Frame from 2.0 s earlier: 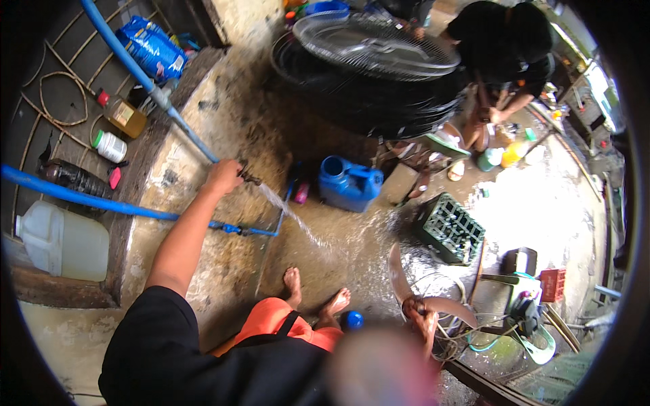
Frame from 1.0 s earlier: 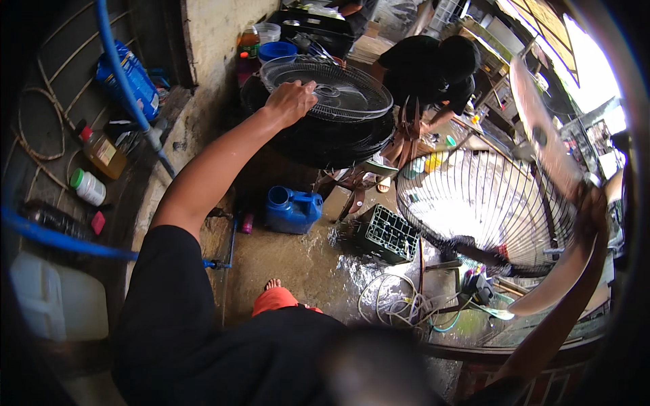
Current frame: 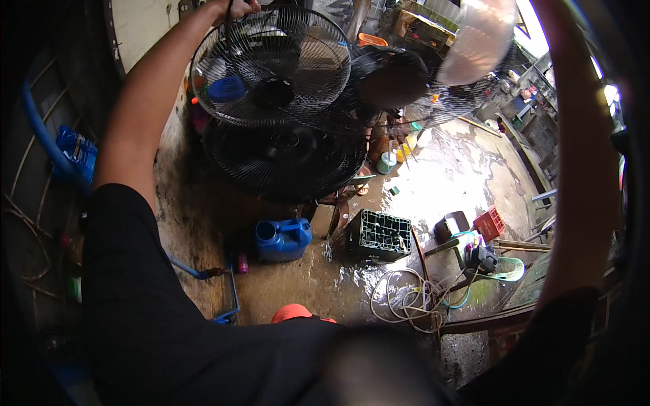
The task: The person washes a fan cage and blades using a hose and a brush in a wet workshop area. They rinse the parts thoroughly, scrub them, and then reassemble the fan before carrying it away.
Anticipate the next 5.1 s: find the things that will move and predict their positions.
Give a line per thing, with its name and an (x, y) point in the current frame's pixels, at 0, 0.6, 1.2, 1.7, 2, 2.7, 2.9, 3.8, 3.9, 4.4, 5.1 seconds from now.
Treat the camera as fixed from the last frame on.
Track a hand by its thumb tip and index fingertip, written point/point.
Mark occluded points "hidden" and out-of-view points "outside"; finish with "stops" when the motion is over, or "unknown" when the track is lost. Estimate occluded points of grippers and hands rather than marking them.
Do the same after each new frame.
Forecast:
brown three-blade fan propeller: (482, 30) (335, 184) (430, 133) (336, 113) (319, 116) stops
silver wire fan grille: (271, 69) (288, 70) (293, 125) (292, 134) stops
black wire fan grille: (406, 71) (294, 137) hidden hidden hidden hidden hidden hidden hidden hidden hidden
black plastic fan lock nuts: hidden hidden hidden hidden hidden hidden hidden hidden hidden (227, 96) (310, 141)
left hand: (253, 16)/(252, 15) (291, 36)/(289, 33) (288, 169)/(285, 163) (287, 124)/(276, 116) (172, 145)/(167, 147) (216, 142)/(208, 133) (200, 141)/(193, 134) (191, 141)/(185, 140) (191, 141)/(186, 140) (226, 109)/(225, 101) (224, 159)/(205, 151)
right hand: outside (334, 194)/(332, 180) (427, 140)/(410, 123) (325, 99)/(318, 106) (338, 112)/(345, 118) (376, 178)/(378, 169) (386, 164)/(380, 165) (378, 163)/(366, 168) (377, 165)/(366, 170) (374, 159)/(359, 164) (396, 153)/(391, 152)

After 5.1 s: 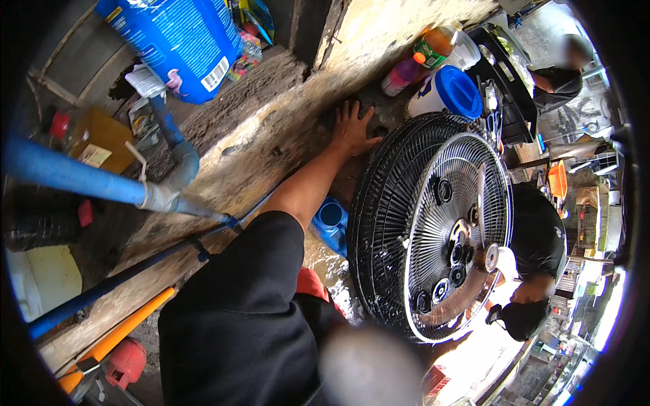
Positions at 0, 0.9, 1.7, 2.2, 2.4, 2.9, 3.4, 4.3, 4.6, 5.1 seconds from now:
left hand: (377, 137)/(370, 107) (376, 132)/(380, 126) (477, 244)/(490, 224) (234, 213)/(231, 194) (218, 220)/(229, 209) (224, 209)/(223, 201) (231, 213)/(229, 207) (253, 227)/(258, 226) (240, 234)/(238, 220) (252, 213)/(258, 218)
right hand: (469, 336)/(469, 321) (444, 347)/(442, 334) (455, 328)/(444, 296) (445, 325)/(425, 299) (441, 326)/(419, 300) (374, 309)/(366, 307) (350, 351)/(346, 355) (303, 307)/(308, 302) (262, 224)/(264, 220) (268, 232)/(263, 227)

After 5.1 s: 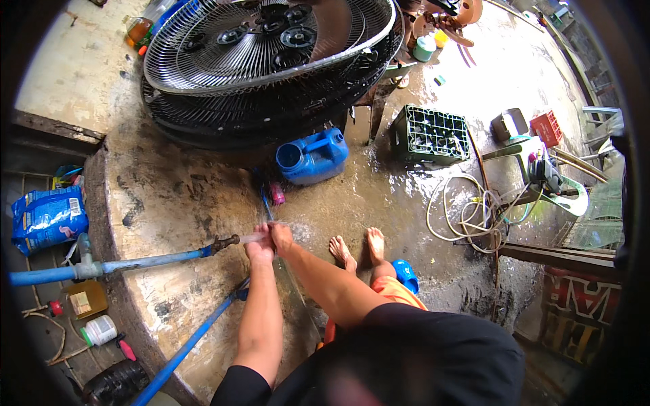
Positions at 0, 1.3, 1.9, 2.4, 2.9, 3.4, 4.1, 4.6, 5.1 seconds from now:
left hand: (250, 232)/(256, 227) (230, 247)/(229, 244) (247, 228)/(252, 219) (258, 199)/(266, 198) (381, 26)/(379, 25) (361, 64)/(373, 46) (250, 254)/(255, 251) (262, 222)/(264, 217) (304, 128)/(302, 105)
right hand: (271, 224)/(264, 227) (348, 180)/(344, 181) (267, 213)/(261, 220) (296, 188)/(289, 200) (387, 42)/(351, 48) (365, 46)/(366, 65) (388, 74)/(382, 91) (328, 206)/(329, 213) (318, 166)/(307, 175)

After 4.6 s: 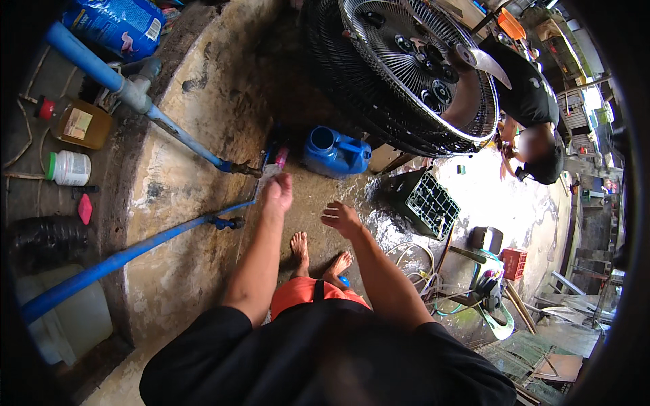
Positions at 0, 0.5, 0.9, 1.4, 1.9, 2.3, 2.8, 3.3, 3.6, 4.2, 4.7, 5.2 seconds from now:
left hand: (273, 175)/(279, 171) (412, 148)/(420, 134) (266, 128)/(261, 130) (282, 168)/(287, 168) (283, 65)/(282, 59) (239, 141)/(221, 147) (223, 135)/(211, 156) (222, 142)/(212, 163) (228, 145)/(218, 165) (232, 140)/(220, 158) (237, 139)/(223, 155) (231, 152)/(217, 171)
right hand: (333, 200)/(327, 205) (362, 168)/(347, 167) (419, 260)/(416, 260) (416, 321)/(414, 325) (413, 327)/(409, 332) (382, 346)/(378, 347) (352, 345)/(348, 346) (391, 329)/(388, 329) (377, 318)/(374, 319) (347, 314)/(345, 316) (321, 359)/(318, 360) (331, 354)/(329, 355)

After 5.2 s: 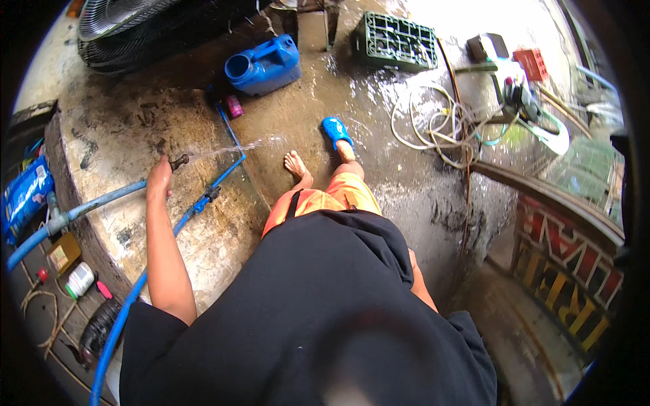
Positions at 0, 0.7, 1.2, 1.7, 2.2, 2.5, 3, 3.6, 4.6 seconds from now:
left hand: (162, 155)/(169, 174) (169, 163)/(169, 175) (171, 177)/(175, 184) (181, 169)/(180, 178) (180, 160)/(175, 163) (176, 160)/(176, 167) (173, 149)/(174, 164) (178, 141)/(175, 152) (169, 150)/(161, 151)
right hand: (395, 245)/(394, 246) (415, 130)/(416, 136) (397, 105)/(399, 110) (416, 101)/(417, 106) (428, 128)/(428, 131) (426, 118)/(426, 121) (408, 132)/(410, 134) (388, 153)/(391, 156) (434, 189)/(433, 192)

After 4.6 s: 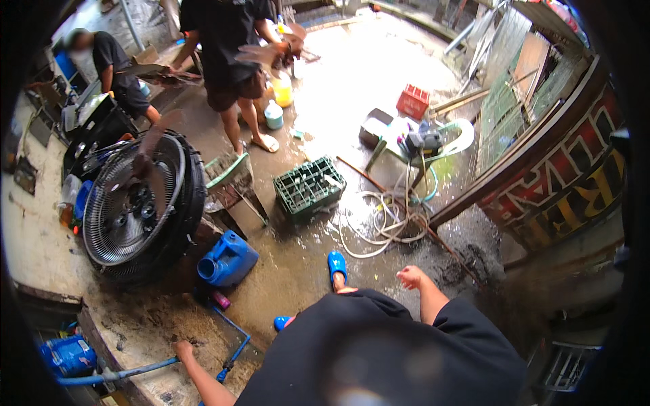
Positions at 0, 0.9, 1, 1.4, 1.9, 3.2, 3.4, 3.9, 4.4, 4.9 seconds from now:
black smartphone: hidden hidden hidden (412, 107) (421, 112) (329, 109) (297, 182) (328, 238) (315, 224) (316, 223)
left hand: (182, 341)/(176, 343) (185, 352)/(188, 356) (187, 342)/(191, 346) (208, 238)/(210, 243) (245, 208)/(245, 216) (344, 132)/(330, 135) (313, 200)/(300, 198) (342, 258)/(329, 261) (333, 252)/(322, 249) (332, 238)/(321, 226)
right hand: (396, 275)/(399, 276) (433, 199)/(427, 208) (447, 226)/(449, 231) (413, 179)/(428, 173) (421, 123)/(429, 125) (329, 109)/(323, 102) (317, 168)/(305, 167) (336, 208)/(334, 213) (328, 205)/(327, 209) (329, 183)/(323, 192)

